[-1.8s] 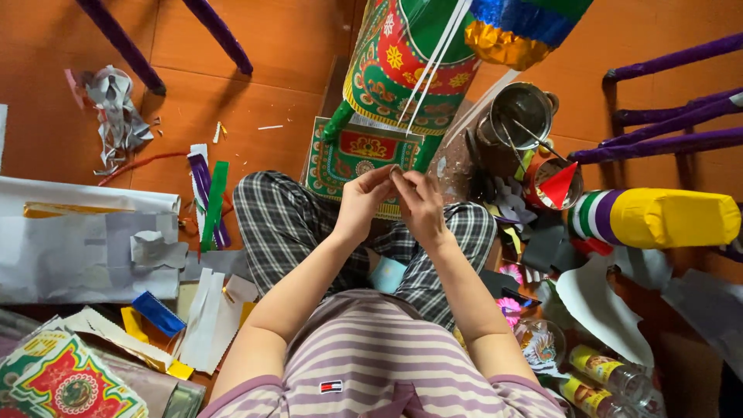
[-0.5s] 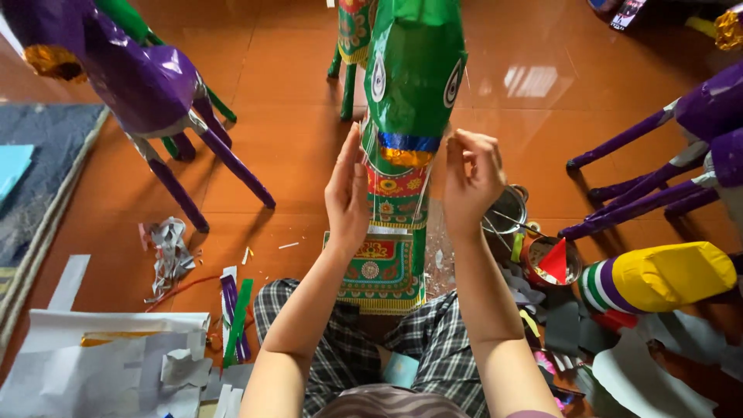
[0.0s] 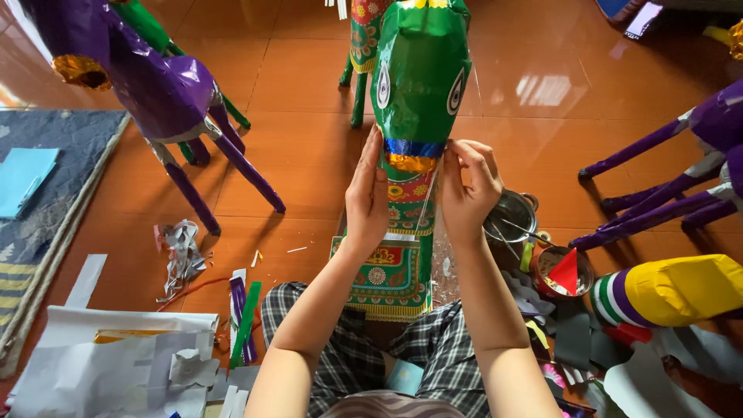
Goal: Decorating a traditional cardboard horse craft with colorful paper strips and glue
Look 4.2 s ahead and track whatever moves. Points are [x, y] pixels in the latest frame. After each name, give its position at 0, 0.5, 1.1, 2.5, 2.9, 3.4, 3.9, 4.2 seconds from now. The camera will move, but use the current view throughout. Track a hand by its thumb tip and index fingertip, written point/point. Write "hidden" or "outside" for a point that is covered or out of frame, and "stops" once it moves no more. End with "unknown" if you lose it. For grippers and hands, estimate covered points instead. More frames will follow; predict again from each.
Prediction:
left hand: [381, 169]/[378, 135] [384, 174]/[377, 138] [378, 168]/[376, 136] [195, 370]/[187, 369] [230, 314]/[231, 314] [345, 269]/[343, 268] [339, 275]/[337, 273] [341, 275]/[339, 275]
right hand: [450, 145]/[449, 140] [450, 144]/[451, 134] [455, 143]/[450, 127] [457, 290]/[460, 288] [467, 293]/[467, 289] [589, 417]/outside outside [507, 415]/[507, 406]

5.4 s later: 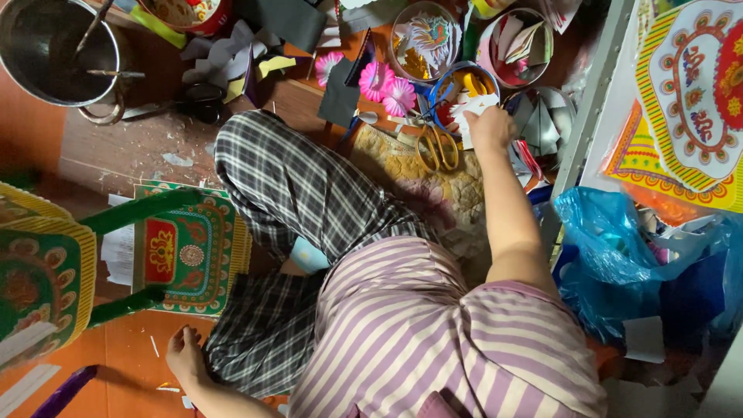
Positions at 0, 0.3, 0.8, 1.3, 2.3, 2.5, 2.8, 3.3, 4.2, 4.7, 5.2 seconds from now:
white serrated paper cutout: [474, 116] [476, 93] [282, 158] outside hidden hidden hidden hidden hidden hidden hidden
left hand: [186, 328]/[189, 325] [182, 334]/[188, 332] [185, 325]/[178, 315] outside unknown
right hand: [463, 111]/[482, 128] [480, 104]/[484, 102] [305, 136]/[298, 135] outside unknown

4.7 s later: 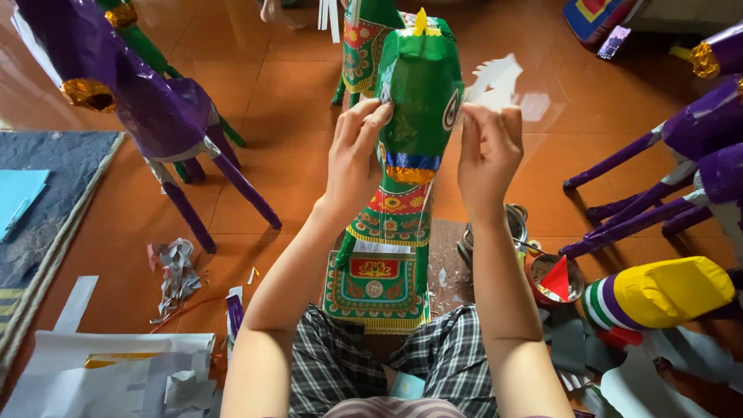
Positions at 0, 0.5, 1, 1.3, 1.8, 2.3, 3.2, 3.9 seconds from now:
white serrated paper cutout: [495, 84] [449, 111] [424, 91] [424, 92] [422, 97] stops
left hand: [366, 134]/[390, 106] [379, 142]/[388, 119] [395, 117]/[406, 92] [399, 118]/[412, 83] [387, 115]/[403, 84] [412, 75]/[389, 31] [403, 128]/[372, 75] [383, 164]/[407, 133]
right hand: [471, 114]/[463, 108] [450, 142]/[452, 127] [435, 121]/[458, 90] [430, 123]/[445, 92] [441, 120]/[443, 107] [449, 82]/[475, 41] [437, 128]/[473, 83] [437, 171]/[431, 141]

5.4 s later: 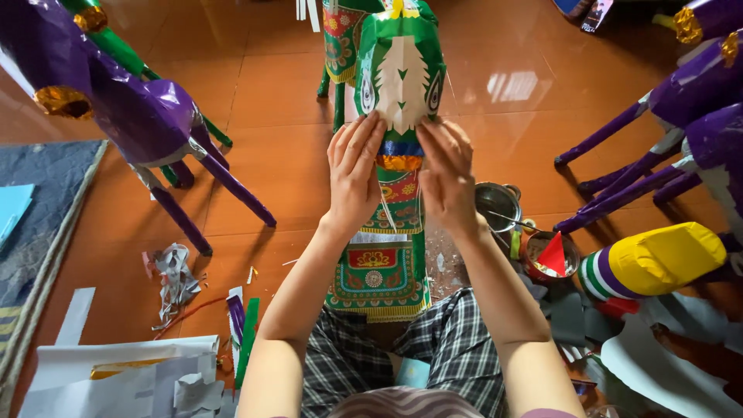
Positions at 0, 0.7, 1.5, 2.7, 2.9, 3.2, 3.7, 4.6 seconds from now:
white serrated paper cutout: [402, 84] [383, 89] stops
blue pen: hidden hidden hidden hidden hidden [558, 278] [461, 148] outside
left hand: [369, 155]/[385, 123] [323, 208]/[330, 187] [321, 286]/[321, 281] [322, 279]/[323, 277] [324, 253]/[327, 248] [344, 164]/[335, 144] [354, 138]/[328, 105] [363, 134]/[346, 100]
right hand: [431, 169]/[422, 126] [480, 282]/[480, 276] [501, 367]/[498, 361] [507, 375]/[509, 376] [540, 366]/[545, 361] [544, 290]/[561, 283] [475, 167]/[480, 169] outside

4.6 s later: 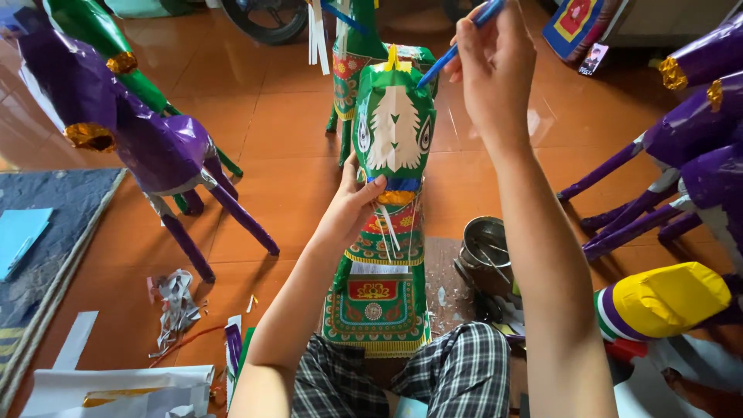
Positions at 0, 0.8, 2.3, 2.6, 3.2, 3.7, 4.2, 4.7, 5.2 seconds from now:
blue pen: [459, 46] [343, 33] hidden [513, 252] outside [538, 400] [528, 395] stops
green paper cone: hidden hidden hidden hidden hidden hidden [538, 355] [534, 376] [451, 357]
purple paper cones: hidden hidden hidden hidden hidden hidden hidden [536, 410] [477, 377]
left hand: [380, 176]/[364, 145] [380, 178]/[364, 146] [375, 194]/[352, 156] [337, 251]/[320, 228] [345, 318]/[344, 312] [350, 323]/[350, 317] [387, 385]/[389, 378] [442, 379]/[447, 369] [455, 367]/[457, 362]
right hand: [463, 18]/[467, 26] [334, 31]/[351, 39] unknown

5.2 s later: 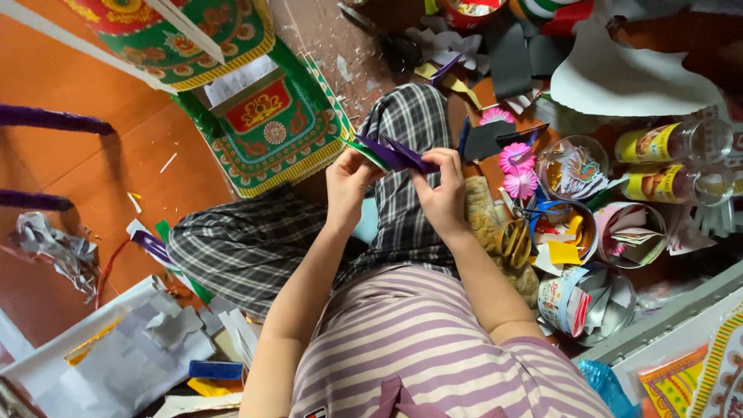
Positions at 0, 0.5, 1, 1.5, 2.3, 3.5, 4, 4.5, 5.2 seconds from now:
green paper cone: [366, 152] [380, 157] [370, 165] [380, 181] [376, 186] [295, 143] [285, 125] [281, 130] [274, 142]
purple paper cones: [403, 157] [408, 166] [419, 168] [397, 167] [468, 94] [469, 91] [469, 91] [469, 91] hidden
thin glue applicator stick: outside outside outside outside outside outside outside outside [377, 90]
left hand: [377, 159]/[377, 151] [388, 169]/[388, 160] [365, 164]/[375, 159] [388, 166]/[387, 168] [375, 183]/[377, 179] [285, 129]/[279, 120] [291, 138]/[285, 119] [279, 140]/[280, 134] [285, 158]/[277, 147]
right hand: [413, 168]/[425, 158] [402, 174]/[411, 157] [414, 165]/[415, 156] [395, 177]/[401, 160] [476, 91]/[502, 73] [389, 37]/[405, 15] outside [395, 28]/outside [373, 95]/[366, 83]

